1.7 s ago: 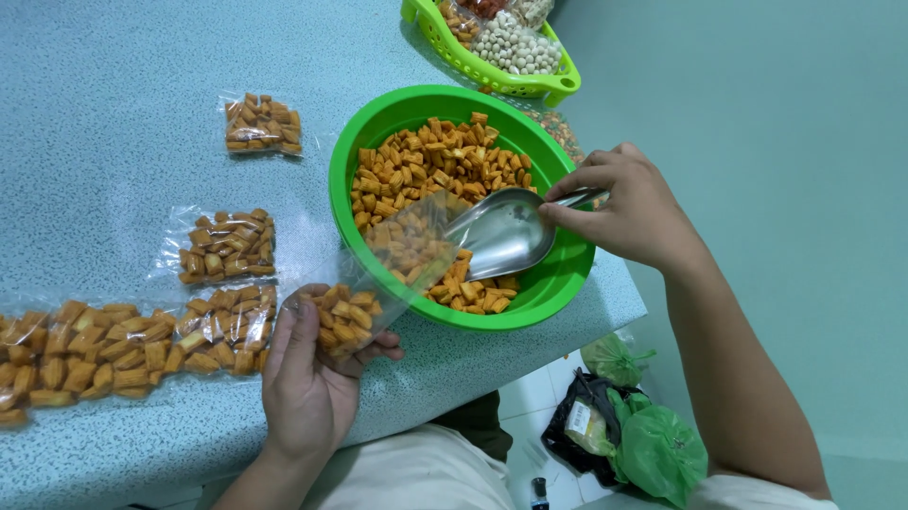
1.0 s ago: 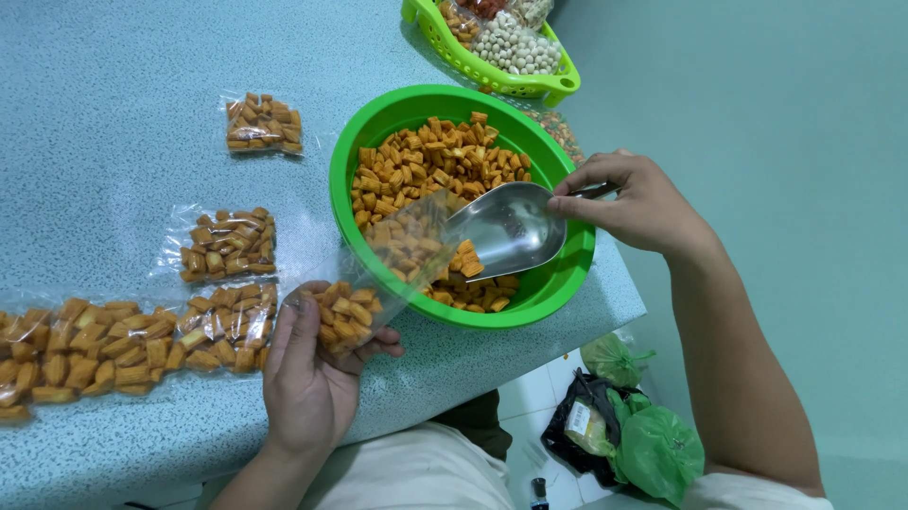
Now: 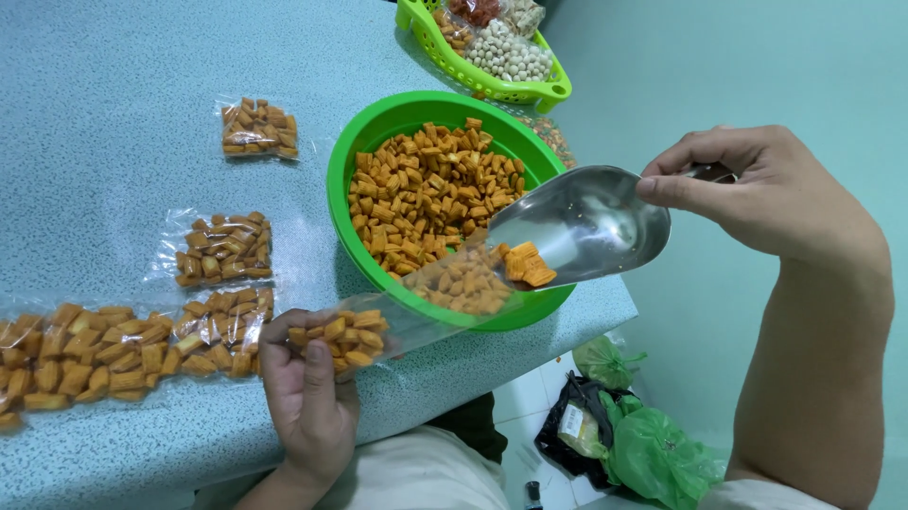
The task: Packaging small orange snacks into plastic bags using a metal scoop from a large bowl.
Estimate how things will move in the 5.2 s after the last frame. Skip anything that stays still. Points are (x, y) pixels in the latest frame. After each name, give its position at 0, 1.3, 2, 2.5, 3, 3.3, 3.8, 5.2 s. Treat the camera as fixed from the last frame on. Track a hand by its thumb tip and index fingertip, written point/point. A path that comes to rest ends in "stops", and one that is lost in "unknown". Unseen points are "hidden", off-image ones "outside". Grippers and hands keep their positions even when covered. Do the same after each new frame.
metal scoop: (589, 224) (598, 236) (524, 176) (504, 197) (501, 231) (501, 240) (516, 244) (573, 190)
clear plastic bag of orange snacks: (376, 326) (384, 323) (377, 305) stops
left hand: (319, 346)/(315, 322) (319, 340)/(321, 317) (294, 321)/(325, 307) (304, 315)/(327, 305) stops
right hand: (640, 186)/(644, 193) (662, 180)/(665, 177) (567, 168)/(584, 147) (535, 182)/(549, 167) (533, 210)/(539, 202) (532, 218)/(536, 207) (544, 220)/(549, 214) (623, 168)/(625, 173)

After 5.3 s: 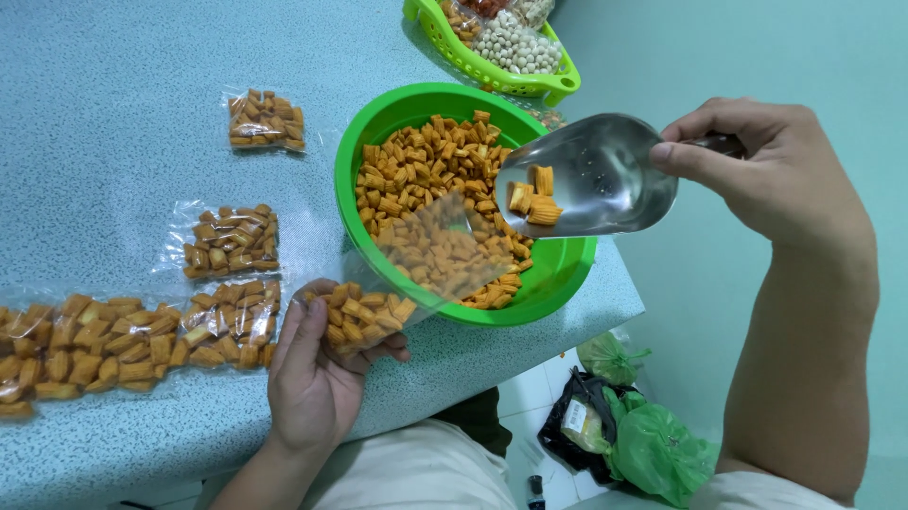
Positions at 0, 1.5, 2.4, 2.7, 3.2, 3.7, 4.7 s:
metal scoop: (596, 176) (552, 184) (508, 229) stops
clear plastic bag of orange snacks: (390, 295) (389, 293) (382, 295) (377, 298) (412, 329) (434, 348) (438, 357)
left hand: (317, 304)/(337, 293) (317, 303)/(336, 294) (316, 308)/(334, 292) (330, 343)/(330, 293) (387, 377)/(376, 300) (434, 414)/(422, 333) (456, 409)/(451, 354)
right hand: (655, 152)/(662, 154) (612, 180)/(622, 164) (597, 221)/(616, 196) (484, 325)/(492, 303) (454, 332)/(437, 324) (483, 356)/(453, 337) (487, 355)/(484, 355)

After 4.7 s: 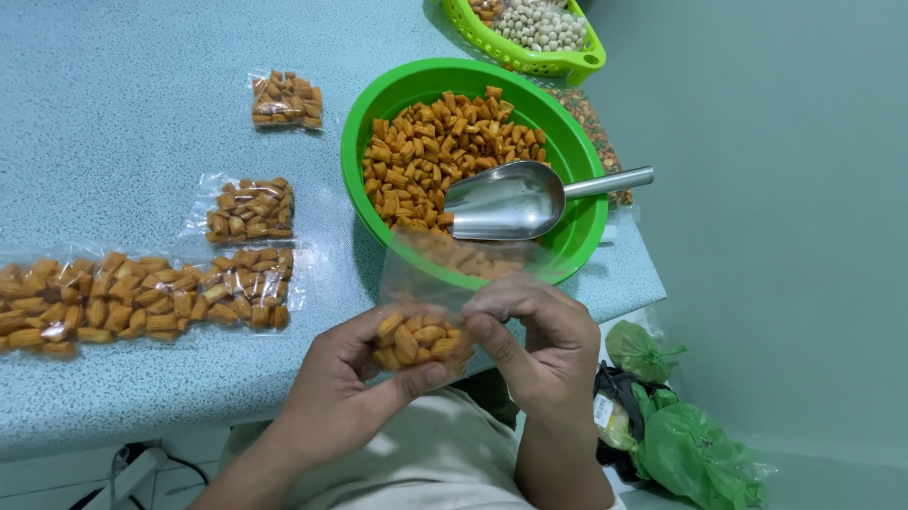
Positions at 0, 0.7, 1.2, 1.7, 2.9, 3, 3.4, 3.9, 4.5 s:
clear plastic bag of orange snacks: (428, 320) (426, 300) (434, 300) (433, 305) (437, 321) (437, 324) (423, 340) (432, 365) (430, 315)
left hand: (446, 373)/(445, 321) (419, 339)/(423, 289) (432, 344)/(433, 294) (434, 350)/(428, 284) (391, 326)/(408, 329) (389, 325)/(407, 333) (405, 386)/(409, 379) (402, 387)/(402, 366) (396, 310)/(342, 270)
right hand: (471, 318)/(472, 319) (460, 313)/(458, 299) (461, 314)/(456, 291) (472, 313)/(470, 303) (494, 302)/(474, 326) (499, 303)/(471, 320) (489, 322)/(495, 361) (515, 393)/(519, 332) (452, 334)/(461, 297)

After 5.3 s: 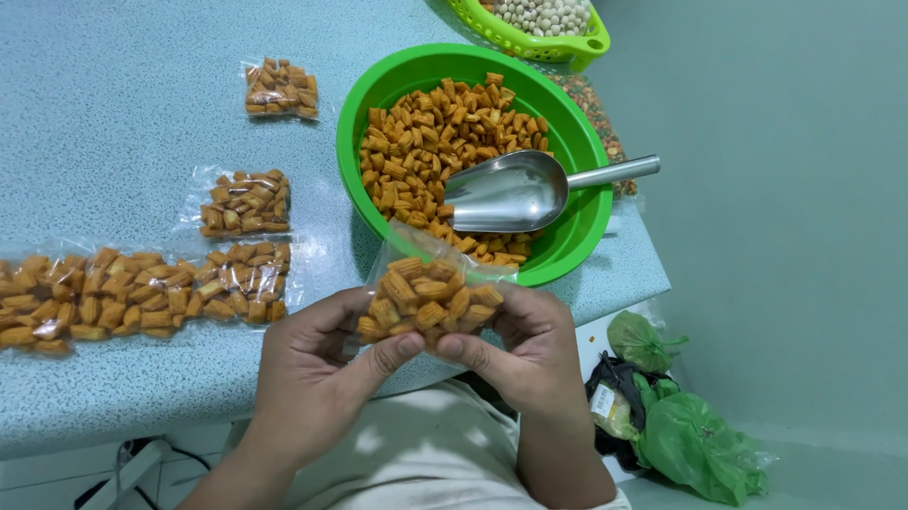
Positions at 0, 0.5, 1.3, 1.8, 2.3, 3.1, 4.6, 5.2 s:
clear plastic bag of orange snacks: (428, 295) (213, 195) (159, 204) stops
empty clear plastic bag: hidden hidden hidden hidden hidden hidden (450, 321) (432, 330)
left hand: (419, 341)/(413, 305) (224, 220)/(183, 204) (158, 198)/(56, 171) (364, 267)/(359, 258) (422, 307)/(409, 298) (456, 266)/(473, 261) (417, 314)/(435, 306) (392, 302)/(409, 294)
right hand: (441, 344)/(446, 299) (432, 356)/(428, 309) (414, 388)/(402, 333) (429, 379)/(414, 332) (541, 279)/(542, 274) (526, 282)/(529, 285) (567, 388)/(595, 384) (491, 379)/(488, 286)

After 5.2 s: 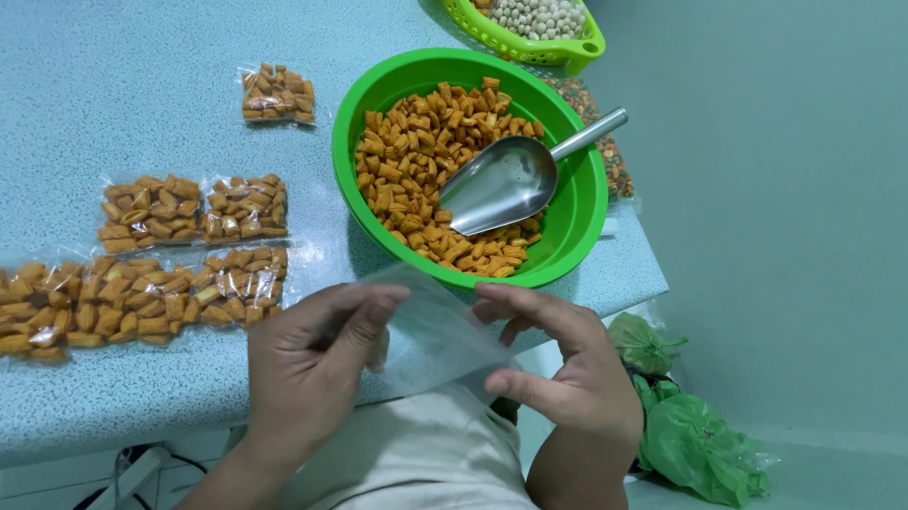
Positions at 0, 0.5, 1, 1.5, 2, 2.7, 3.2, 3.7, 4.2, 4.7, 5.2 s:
empty clear plastic bag: (426, 333) (444, 367) (443, 361) (445, 355) (443, 353) (447, 350) (434, 345) (427, 345) (433, 348) (429, 332) (428, 330)
left hand: (385, 305)/(402, 298) (429, 331)/(442, 321) (406, 308)/(421, 300) (396, 304)/(418, 291) (385, 309)/(394, 292) (396, 295)/(409, 287) (384, 290)/(397, 285) (413, 309)/(402, 276) (386, 310)/(398, 299) (374, 287)/(394, 292) (366, 295)/(391, 299)
right hand: (485, 382)/(482, 289) (483, 319)/(468, 307) (498, 305)/(463, 300) (505, 284)/(462, 278) (509, 302)/(489, 288) (499, 285)/(492, 275) (448, 320)/(450, 293) (467, 303)/(446, 300) (489, 312)/(464, 300) (532, 301)/(440, 274) (476, 295)/(452, 293)

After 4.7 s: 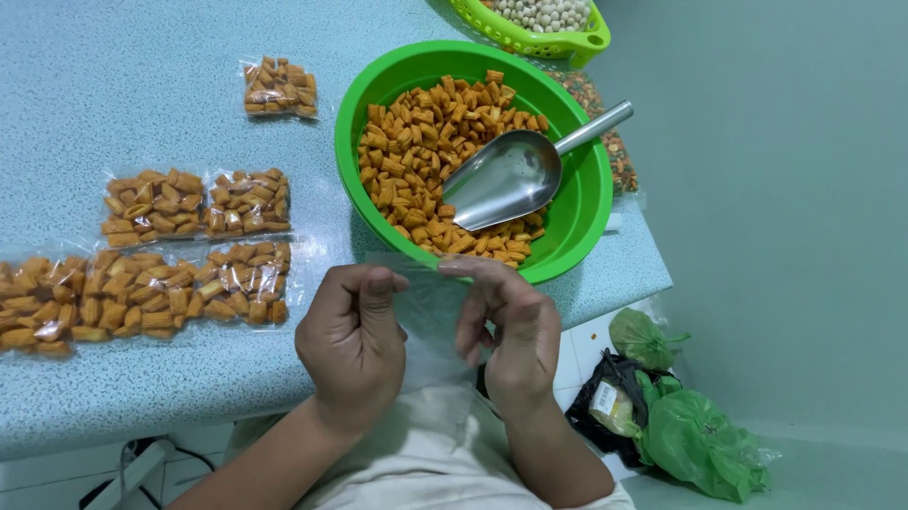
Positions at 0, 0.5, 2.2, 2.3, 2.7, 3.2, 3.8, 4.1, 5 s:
empty clear plastic bag: (431, 329) (430, 327) (362, 346) (367, 343) (373, 348) (416, 369) (414, 372) (411, 344) (408, 349)
left hand: (376, 283)/(397, 289) (368, 292)/(393, 295) outside (620, 509)/outside outside (401, 381)/(413, 358) (409, 392)/(413, 360) (408, 376)/(407, 328) (397, 360)/(386, 358)
right hand: (535, 298)/(442, 270) (479, 292)/(455, 290) (397, 323)/(386, 328) (406, 326)/(393, 329) (412, 333)/(399, 337) (437, 369)/(434, 366) (455, 350)/(446, 334) (458, 331)/(454, 329) (446, 360)/(450, 339)

